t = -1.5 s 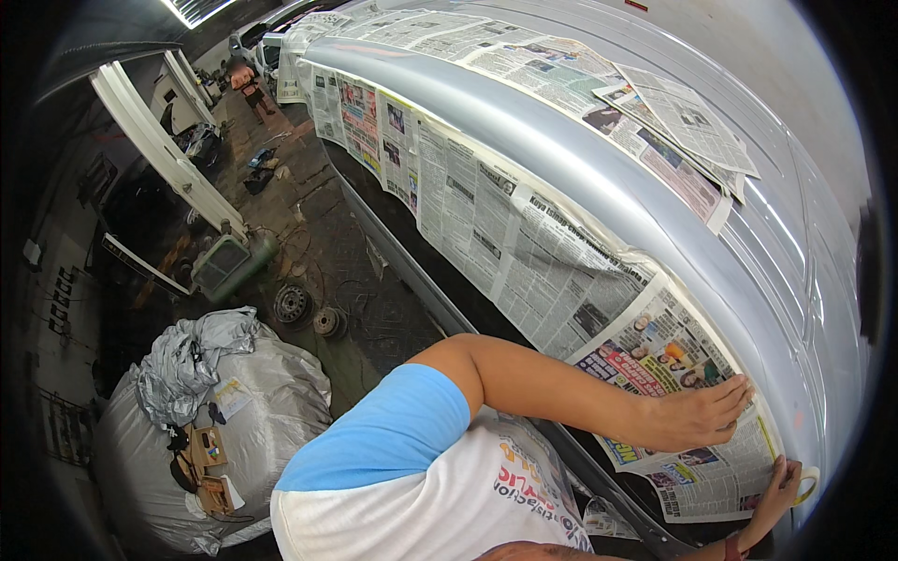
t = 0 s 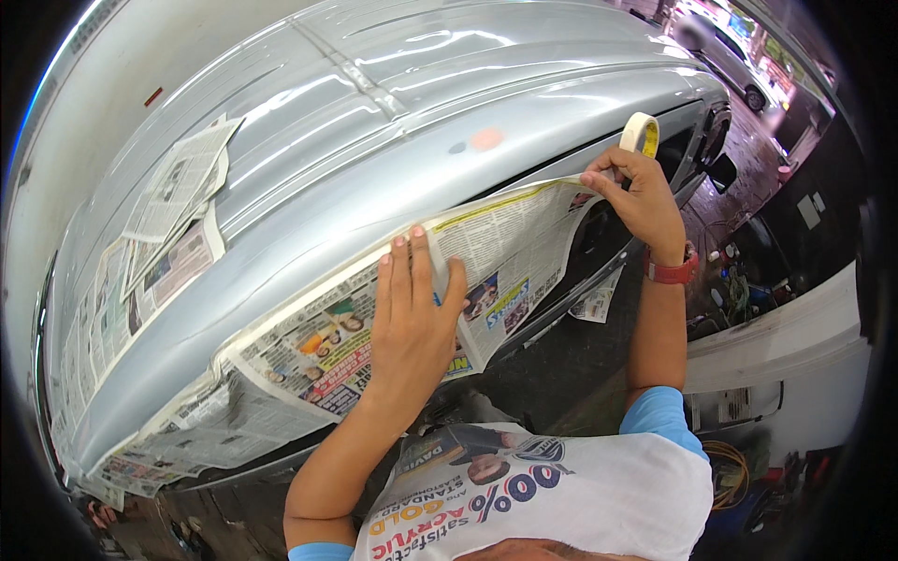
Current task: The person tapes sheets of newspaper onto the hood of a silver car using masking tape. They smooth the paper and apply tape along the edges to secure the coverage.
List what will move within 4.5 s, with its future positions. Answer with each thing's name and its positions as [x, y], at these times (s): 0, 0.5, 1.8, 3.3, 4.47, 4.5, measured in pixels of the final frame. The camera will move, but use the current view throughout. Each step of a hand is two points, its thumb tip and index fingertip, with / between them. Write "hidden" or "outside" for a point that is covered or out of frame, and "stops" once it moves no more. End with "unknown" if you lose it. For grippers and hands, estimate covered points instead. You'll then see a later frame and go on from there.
roll of masking tape: [640, 136] [651, 137] [617, 115] [640, 128] [340, 440] [335, 437]
open newspaper sheet with yellow Ngayon masthead: [446, 297] [435, 294] [431, 288] [418, 303] stops
left hand: [459, 303]/[453, 260] [421, 312]/[407, 267] [528, 256]/[534, 217] [589, 227]/[590, 191] [326, 432]/[318, 429] [310, 426]/[302, 424]
right hand: [586, 177]/[592, 177] [602, 186]/[610, 185] [559, 161]/[573, 155] [598, 141]/[597, 133] [355, 460]/[328, 403] [350, 452]/[330, 406]

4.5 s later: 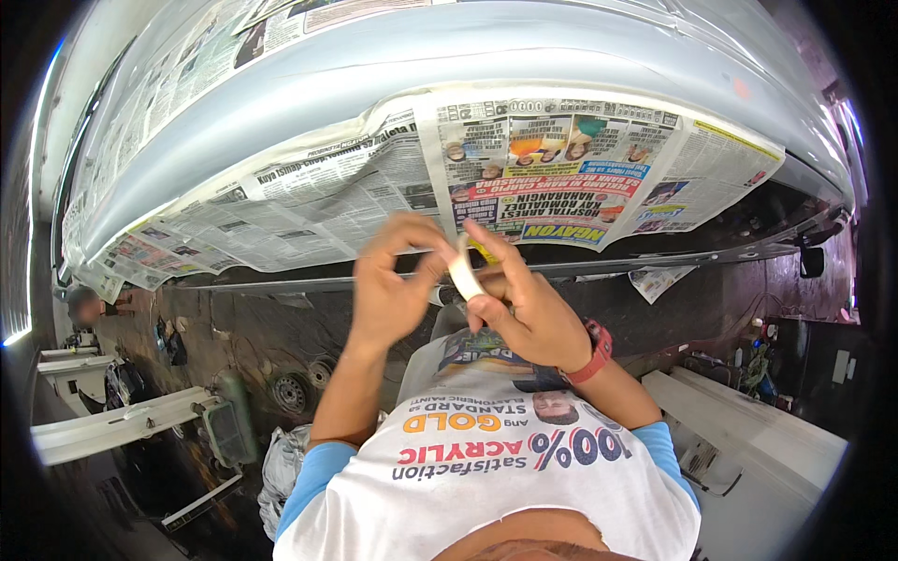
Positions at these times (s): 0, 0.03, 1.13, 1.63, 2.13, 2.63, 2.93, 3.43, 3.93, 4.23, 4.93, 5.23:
roll of masking tape: [466, 271] [461, 265] [437, 241] [501, 290] [560, 307] [620, 279] [693, 22] hidden hidden hidden hidden hidden
newspaper page with orange border and color photos: hidden hidden hidden hidden hidden hidden hidden hidden outside outside outside [147, 50]
left hand: [453, 255]/[445, 248] [440, 240]/[432, 234] [457, 184]/[471, 135] [456, 199]/[490, 159] outside outside unknown
right hand: [473, 302]/[472, 222] [468, 290]/[465, 228] [460, 196]/[446, 206] [524, 264]/[513, 264] [595, 289]/[584, 285] [646, 272]/[646, 257] outside unknown

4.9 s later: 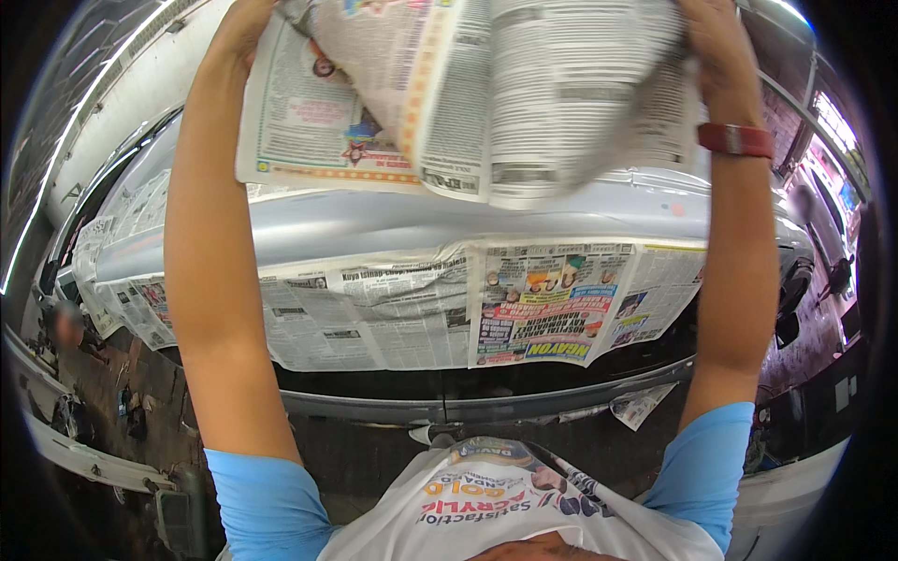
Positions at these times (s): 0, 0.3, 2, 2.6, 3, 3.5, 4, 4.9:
roll of masking tape: hidden hidden hidden hidden [729, 410] [725, 372] [721, 348] [665, 343]
black-and-white newspaper sheet with crosswords: [561, 98] [512, 156] [736, 371] [701, 440] [682, 420] [674, 404] [662, 362] [639, 358]
newspaper page with orange border and color photos: [337, 105] [233, 127] [262, 163] [269, 133] [325, 120] stops
left hand: outside [265, 72]/[277, 80] [207, 142]/[215, 134] [224, 153]/[218, 132] [524, 371]/[570, 282] [565, 349]/[563, 344] [640, 320]/[648, 315] [660, 338]/[659, 324]
right hand: outside [732, 71]/[727, 81] [819, 430]/[810, 436] unknown

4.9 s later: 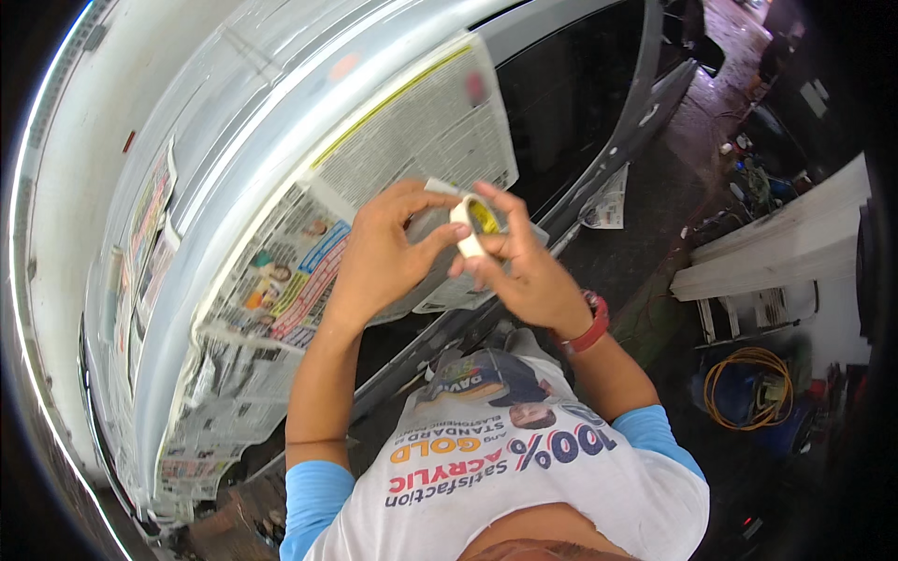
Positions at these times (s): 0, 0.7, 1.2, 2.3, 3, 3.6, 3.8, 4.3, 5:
roll of masking tape: [476, 226] [480, 232] [491, 230] [545, 211] [539, 163] [535, 189] [601, 164] [593, 133] [565, 38]
black-and-white newspaper sheet with crosswords: [435, 280] [431, 277] [410, 298] [402, 262] [453, 265] [473, 261] [489, 239] [465, 296] [391, 156]
left hand: [457, 229]/[449, 208] [434, 231]/[449, 202] [441, 233]/[442, 218] [331, 194]/[314, 184] [429, 224]/[415, 218] [443, 241]/[423, 238] [446, 238]/[430, 234] [436, 287]/[495, 227] [303, 11]/[296, 17]
right hand: [472, 260]/[484, 185] [476, 229]/[490, 239] [459, 229]/[475, 226] [530, 211]/[534, 221] [521, 188]/[491, 142] [526, 195]/[532, 183] [633, 140]/[617, 136] [516, 255]/[528, 216] [485, 57]/[490, 56]

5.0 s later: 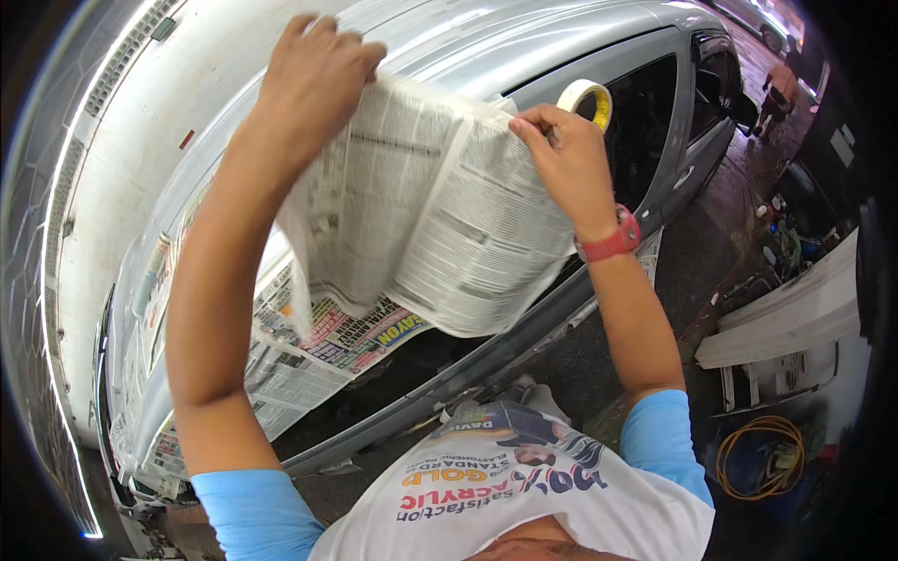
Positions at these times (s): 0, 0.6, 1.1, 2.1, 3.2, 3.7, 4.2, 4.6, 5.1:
roll of masking tape: [585, 108] [554, 93] [565, 99] [579, 97] [510, 258] [493, 268] [520, 218] [572, 167] [618, 120]
black-and-white newspaper sheet with crosswords: [428, 203] [423, 186] [418, 188] [433, 190] [412, 172] [424, 166] [426, 167] [560, 92] [554, 90]
left hand: [366, 68]/[360, 73] [395, 70]/[393, 68] [434, 73]/[427, 69] [449, 79]/[432, 91] [317, 255]/[298, 237] [372, 257]/[352, 230] [344, 250]/[295, 224] outside [532, 53]/[520, 23]
right hand: [514, 124]/[521, 122] [505, 103]/[495, 102] [513, 108]/[504, 105] [523, 105]/[513, 88] [433, 281]/[433, 247] [426, 280]/[432, 248] [434, 246]/[442, 233] outside [605, 62]/[612, 59]

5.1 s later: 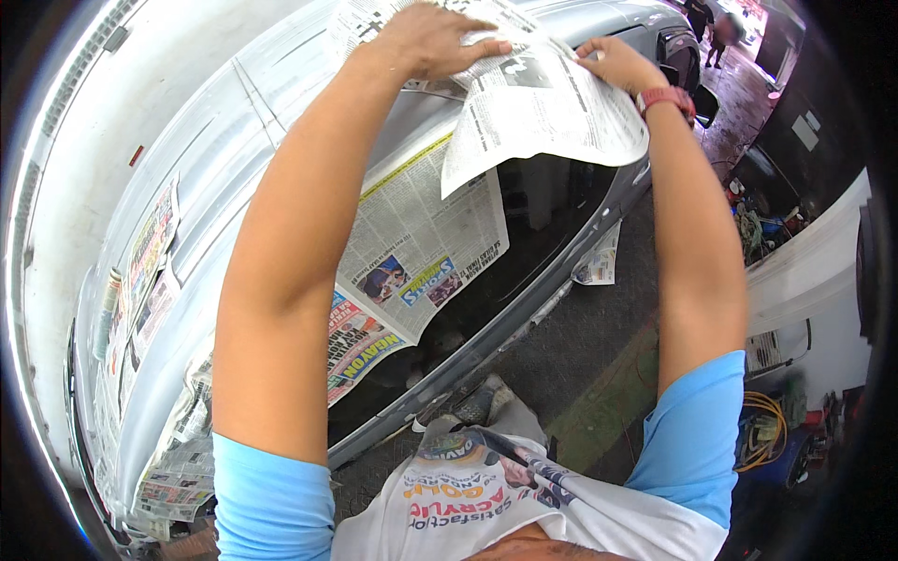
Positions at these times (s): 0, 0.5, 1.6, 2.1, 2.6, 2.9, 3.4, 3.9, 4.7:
roll of masking tape: [590, 128] [615, 92] [498, 216] [513, 241] [526, 230] [531, 233] [540, 228] [521, 247] [460, 302]
black-and-white newspaper sheet with crosswords: [512, 91] [475, 61] [476, 82] stops
left hand: [494, 54]/[480, 21] [511, 144]/[502, 112] [477, 207]/[470, 169] [477, 206]/[465, 197] [467, 210]/[467, 198] [459, 207]/[465, 191] [482, 214]/[484, 192] [139, 277]/[130, 256] [138, 265]/[135, 246]
right hand: [570, 61]/[576, 57] [560, 94]/[578, 57] [504, 231]/[519, 177] [491, 257]/[492, 255] [469, 222]/[468, 232] [477, 209]/[475, 219] [491, 203]/[506, 232] [555, 410]/[562, 401] [423, 313]/[431, 301]

